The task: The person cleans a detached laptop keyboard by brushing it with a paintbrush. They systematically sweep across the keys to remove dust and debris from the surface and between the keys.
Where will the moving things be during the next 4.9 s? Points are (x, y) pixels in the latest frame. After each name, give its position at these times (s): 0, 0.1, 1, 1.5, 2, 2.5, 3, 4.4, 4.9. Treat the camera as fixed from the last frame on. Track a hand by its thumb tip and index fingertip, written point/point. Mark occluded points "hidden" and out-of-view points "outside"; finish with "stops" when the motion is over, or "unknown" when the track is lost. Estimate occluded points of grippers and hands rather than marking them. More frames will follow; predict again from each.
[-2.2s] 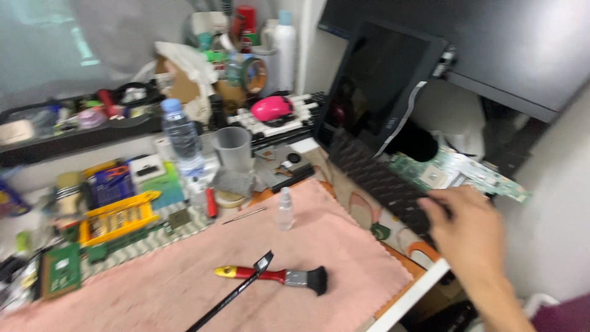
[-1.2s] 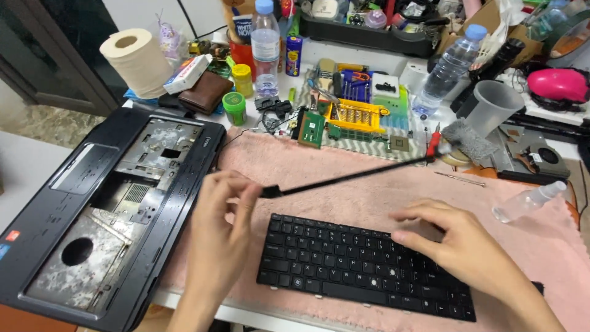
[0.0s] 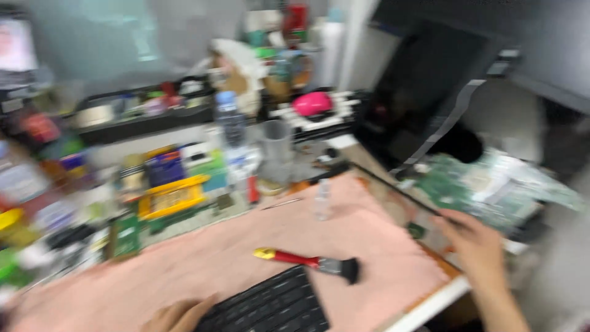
black laptop keyboard: (254, 315) (265, 306) outside (219, 309) (213, 308) (210, 311) (204, 313) stops
small clear spray bottle: (323, 200) (323, 200) (323, 200) (323, 200) (334, 198) (323, 242) hidden (226, 280) (166, 320)
red and yellow paintbrush: (309, 262) (309, 262) (302, 260) (339, 244) stops
left hand: (246, 327)/(234, 284) (259, 307)/(249, 276) outside/(217, 309) (225, 314)/(231, 270) outside/(130, 311) outside/(116, 308) outside/(78, 314) outside/(70, 322) outside/(38, 325)
right hand: (439, 221)/(441, 212) (434, 226)/(435, 216) (331, 274)/(317, 252) (339, 228)/(351, 183) (323, 211)/(330, 174) (317, 248)/(308, 232) (338, 279)/(329, 269) (226, 279)/(216, 275) (159, 325)/(144, 320)

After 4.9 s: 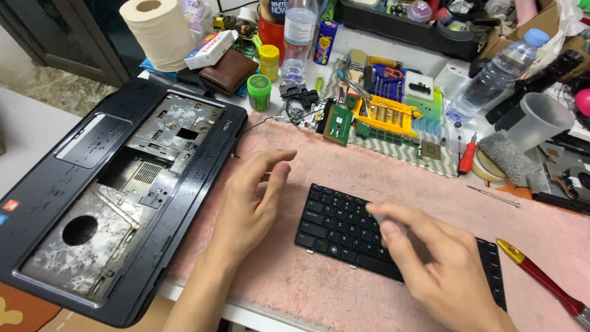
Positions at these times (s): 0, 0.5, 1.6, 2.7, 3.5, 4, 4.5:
small clear spray bottle: (398, 232) (502, 285) (474, 295) (553, 225) (563, 222) stops
left hand: (285, 168)/(297, 156) (265, 160)/(293, 148) (260, 170)/(300, 158) (417, 282)/(419, 251) (435, 313)/(432, 272) (437, 314)/(431, 270) (439, 315)/(429, 273)
right hand: (387, 231)/(372, 215) (506, 278)/(489, 256) (459, 281)/(441, 261) (566, 219)/(585, 197) (448, 284)/(450, 272) (449, 293)/(448, 276) (444, 290)/(442, 265)

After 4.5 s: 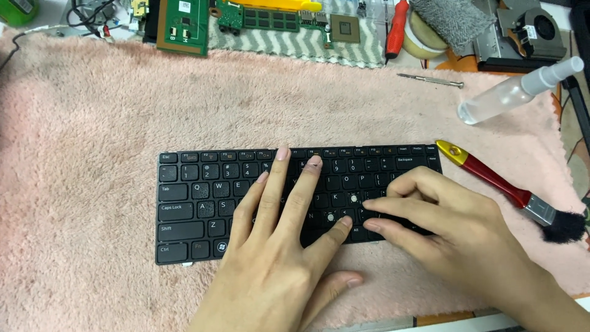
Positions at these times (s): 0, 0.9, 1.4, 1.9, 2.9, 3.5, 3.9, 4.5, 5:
small black keycap: (362, 215) (362, 215) (362, 215) (362, 215) (365, 215) (376, 213) (379, 248) (373, 277) (369, 211)
left hand: (365, 276)/(350, 220) (364, 278)/(351, 221) (362, 275)/(349, 219) (362, 274)/(350, 217) (362, 276)/(349, 215) (363, 274)/(349, 218) (372, 256)/(365, 242) (370, 267)/(363, 272) (326, 247)/(321, 245)
right hand: (372, 231)/(367, 201) (378, 230)/(374, 214) (384, 237)/(375, 215) (373, 220)/(376, 209) (379, 215)/(377, 207) (385, 211)/(381, 207) (389, 250)/(391, 266) (378, 286)/(371, 279) (381, 232)/(371, 215)

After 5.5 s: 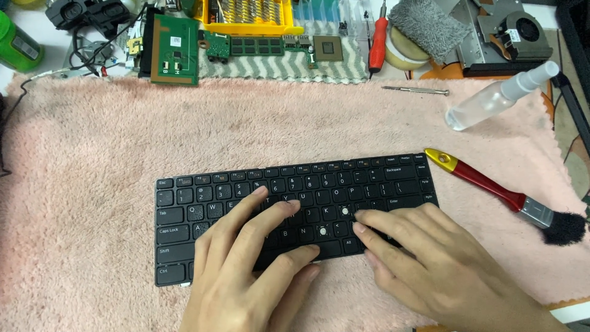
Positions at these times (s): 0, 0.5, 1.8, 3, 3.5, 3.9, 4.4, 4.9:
black laptop keyboard: (300, 218) (300, 218) (300, 215) (301, 209) (309, 247) (309, 247) (304, 233) (309, 254)
red and yellow paintbrush: (505, 195) (505, 195) (505, 195) outside (271, 170) (236, 197) (468, 134) (328, 213)
left hand: (315, 263)/(314, 253) (320, 264)/(316, 254) (270, 257)/(263, 218) (175, 252)/(175, 182) outside/(109, 198) outside/(121, 204) (175, 303)/(145, 189) outside/(150, 239)
right hand: (369, 256)/(357, 229) (363, 239)/(368, 231) (372, 244)/(358, 229) (552, 208)/(523, 181) (231, 211)/(213, 206) (205, 230)/(202, 214) (423, 155)/(422, 143) (259, 247)/(249, 221)

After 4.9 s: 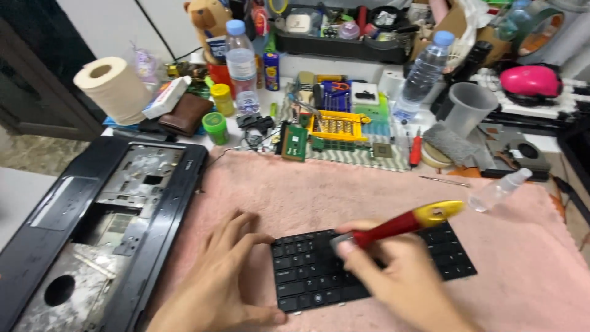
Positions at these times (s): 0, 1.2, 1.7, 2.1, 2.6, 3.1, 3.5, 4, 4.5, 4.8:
black laptop keyboard: (371, 266) (362, 261) (368, 261) (364, 262) (370, 253) stops
red and yellow paintbrush: (387, 229) (441, 232) (386, 251) (556, 234) (532, 255) (297, 288) (485, 247) (424, 220) (306, 180) (292, 183)
left hand: (281, 324)/(271, 241) (282, 322)/(272, 245) (280, 322)/(271, 246) (283, 323)/(272, 247) (280, 329)/(275, 245) outside/(274, 242) (285, 325)/(279, 241) (276, 274)/(271, 215) (273, 273)/(263, 206) (273, 273)/(260, 203)
right hand: (343, 248)/(336, 235) (391, 247)/(384, 241) (356, 265)/(351, 263) (498, 243)/(493, 237) (486, 258)/(474, 254) (276, 294)/(274, 298) (432, 242)/(418, 233) (367, 238)/(364, 228) (283, 198)/(289, 214) (273, 200)/(278, 213)

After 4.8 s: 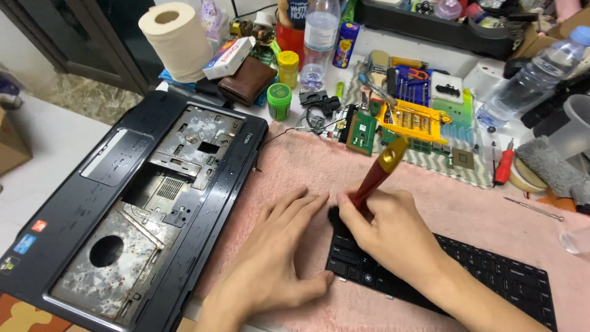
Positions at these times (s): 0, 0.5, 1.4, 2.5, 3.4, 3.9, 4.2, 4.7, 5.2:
red and yellow paintbrush: (369, 184) (372, 176) (384, 177) (396, 179) (405, 185) (417, 191) (420, 195) (436, 197) (442, 200)
left hand: (331, 281)/(326, 199) (328, 278)/(321, 195) (336, 283)/(338, 223) (367, 298)/(360, 198) (370, 294)/(356, 190) (371, 297)/(361, 191) (372, 300)/(366, 196) (373, 299)/(368, 201) (373, 299)/(369, 204)
right hand: (341, 199)/(342, 213) (341, 190)/(341, 195) (357, 195)/(356, 209) (365, 201)/(368, 216) (380, 208)/(386, 225) (393, 218)/(397, 230) (402, 220)/(401, 227) (413, 219)/(416, 234) (413, 220)/(421, 241)

